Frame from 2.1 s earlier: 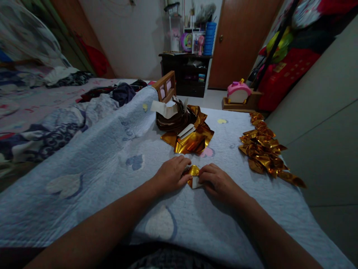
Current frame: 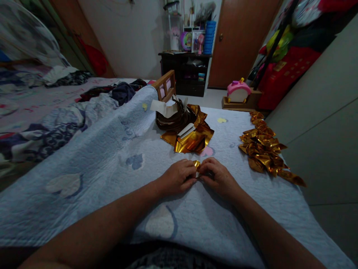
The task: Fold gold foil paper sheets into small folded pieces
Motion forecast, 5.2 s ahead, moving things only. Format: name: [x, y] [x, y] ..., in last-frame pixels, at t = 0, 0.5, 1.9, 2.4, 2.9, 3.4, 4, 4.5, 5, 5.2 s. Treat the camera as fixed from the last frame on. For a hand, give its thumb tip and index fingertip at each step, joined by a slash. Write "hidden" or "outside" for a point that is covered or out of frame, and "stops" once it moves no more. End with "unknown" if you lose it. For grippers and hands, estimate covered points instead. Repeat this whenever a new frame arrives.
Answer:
left hand: [196, 180]/[194, 181] [199, 177]/[196, 178] [197, 176]/[197, 175] [196, 176]/[198, 175] [196, 176]/[198, 176] [198, 178]/[198, 176] stops

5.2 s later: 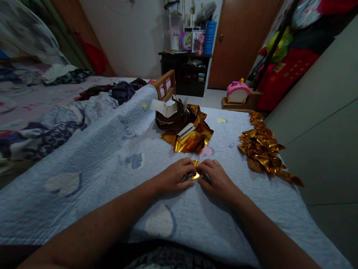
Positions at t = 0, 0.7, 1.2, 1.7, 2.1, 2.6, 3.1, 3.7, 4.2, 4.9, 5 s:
left hand: [194, 183]/[197, 178] [187, 171]/[194, 166] [187, 164]/[190, 167] [188, 169]/[187, 170] [188, 167]/[187, 170] [188, 165]/[191, 165] [187, 171]/[190, 173] [189, 180]/[190, 176] [187, 173]/[189, 174] [189, 169]/[183, 171] [189, 169]/[183, 171]
right hand: [200, 178]/[195, 174] [196, 178]/[194, 174] [197, 172]/[195, 173] [194, 177]/[193, 175] [196, 177]/[193, 176] [195, 178]/[193, 176] [196, 176]/[193, 177] [201, 173]/[195, 176] [200, 172]/[197, 174] [200, 168]/[200, 172] [200, 168]/[201, 172]

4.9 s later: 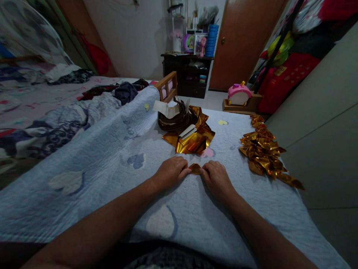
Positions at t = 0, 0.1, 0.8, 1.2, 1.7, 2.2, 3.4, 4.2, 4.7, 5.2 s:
left hand: [190, 170]/[185, 172] [190, 170]/[185, 172] [190, 168]/[186, 169] [193, 171]/[189, 171] [196, 173]/[194, 174] [196, 169]/[195, 174] [194, 171]/[193, 169] stops

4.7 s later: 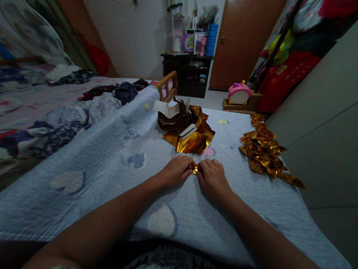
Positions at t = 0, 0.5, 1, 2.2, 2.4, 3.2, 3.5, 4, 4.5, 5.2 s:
right hand: [197, 171]/[198, 171] [197, 170]/[198, 169] [205, 172]/[203, 167] [199, 173]/[194, 172] [199, 174]/[195, 172] [200, 172]/[197, 174] [200, 171]/[197, 174] [204, 169]/[203, 179] [205, 170]/[204, 167] [206, 169]/[202, 168]

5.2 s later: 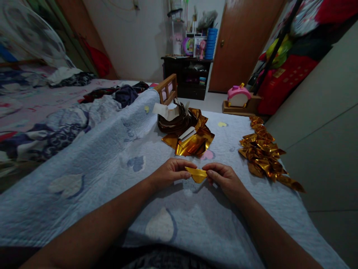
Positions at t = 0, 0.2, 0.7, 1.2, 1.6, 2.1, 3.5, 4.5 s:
left hand: [193, 177]/[197, 168] [193, 177]/[196, 169] [192, 176]/[195, 168] [193, 176]/[195, 170] [194, 174]/[195, 171] [193, 172]/[193, 171] [193, 172]/[192, 173] [192, 174]/[192, 176]
right hand: [206, 172]/[201, 171] [205, 178]/[200, 172] [204, 178]/[203, 173] [204, 179]/[203, 174] [204, 179]/[200, 172] [206, 178]/[203, 175] [206, 178]/[205, 177] [205, 178]/[204, 178]

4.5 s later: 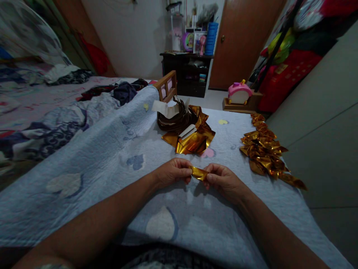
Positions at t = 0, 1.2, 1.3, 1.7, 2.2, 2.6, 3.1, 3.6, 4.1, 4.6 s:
left hand: [193, 173]/[192, 174] [196, 171]/[195, 171] [196, 170]/[195, 170] [194, 168]/[193, 169] [193, 168]/[193, 167] [194, 168]/[193, 167] [195, 170]/[191, 168] [194, 169]/[193, 168] [193, 174]/[201, 177] [196, 172]/[196, 174]
right hand: [206, 177]/[205, 176] [205, 176]/[205, 175] [205, 176]/[205, 175] [204, 174]/[203, 173] [204, 174]/[204, 173] [204, 173]/[205, 174] [202, 173]/[204, 173] [202, 173]/[204, 170] [209, 164]/[208, 164] [205, 168]/[209, 172]

